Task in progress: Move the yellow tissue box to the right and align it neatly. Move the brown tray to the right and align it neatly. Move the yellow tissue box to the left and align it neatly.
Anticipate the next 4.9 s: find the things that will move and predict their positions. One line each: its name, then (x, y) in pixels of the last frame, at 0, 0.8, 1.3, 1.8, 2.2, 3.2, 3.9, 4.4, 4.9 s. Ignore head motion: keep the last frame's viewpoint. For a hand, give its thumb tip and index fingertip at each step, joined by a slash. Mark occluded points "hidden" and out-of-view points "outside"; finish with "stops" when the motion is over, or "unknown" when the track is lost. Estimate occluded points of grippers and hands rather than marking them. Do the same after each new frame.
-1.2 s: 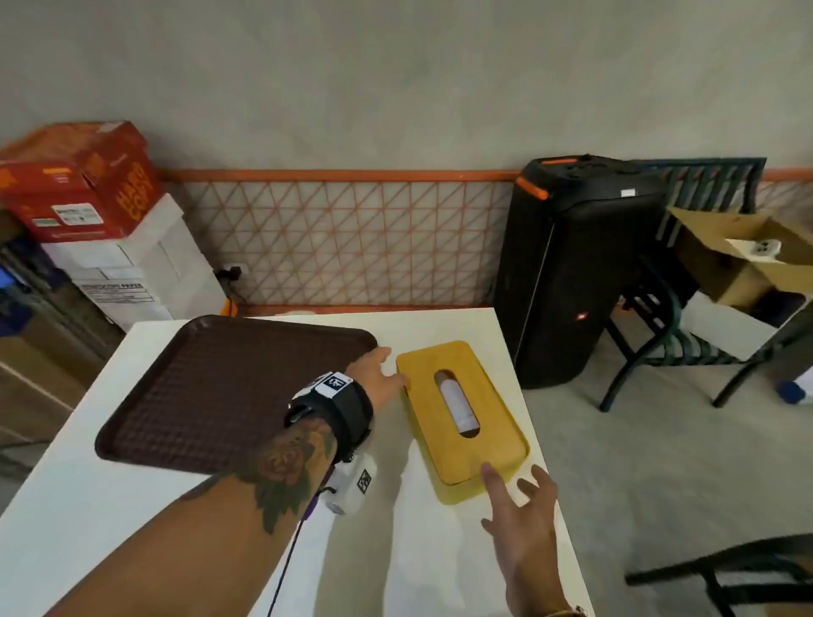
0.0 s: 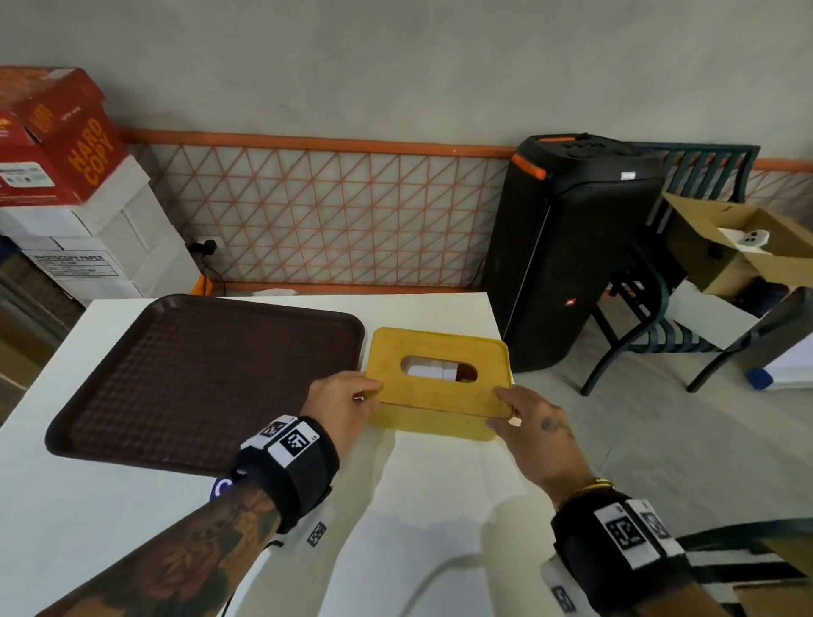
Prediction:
yellow tissue box: (440, 378) (432, 314) stops
brown plastic tray: (213, 375) (213, 375) (213, 375) (224, 384) (215, 384) (176, 373) (162, 367) stops
left hand: (373, 401)/(380, 385) (381, 326)/(387, 318) (347, 335)/(347, 326) (71, 432)/(74, 419) (50, 428)/(53, 411) (4, 456)/(8, 433) (144, 370)/(146, 352) (362, 338)/(352, 319) (391, 335)/(390, 323)
right hand: (490, 417)/(496, 388) (487, 332)/(483, 320) (466, 331)/(464, 309) (317, 444)/(325, 435) (318, 466)/(319, 445) (289, 425)/(298, 411) (399, 342)/(409, 336) (496, 331)/(519, 327) (486, 336)/(482, 339)

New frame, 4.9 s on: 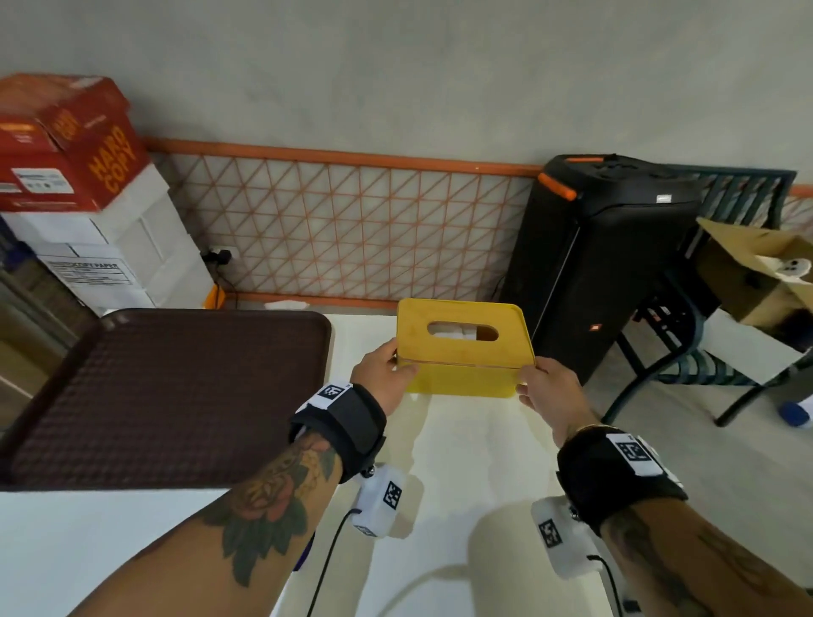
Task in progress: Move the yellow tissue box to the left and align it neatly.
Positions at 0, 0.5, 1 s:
yellow tissue box: (462, 345) (424, 341) (425, 341)
left hand: (421, 366)/(418, 351) (383, 356)/(379, 352) (381, 361)/(378, 352)
right hand: (523, 370)/(518, 373) (482, 364)/(476, 365) (482, 373)/(475, 369)

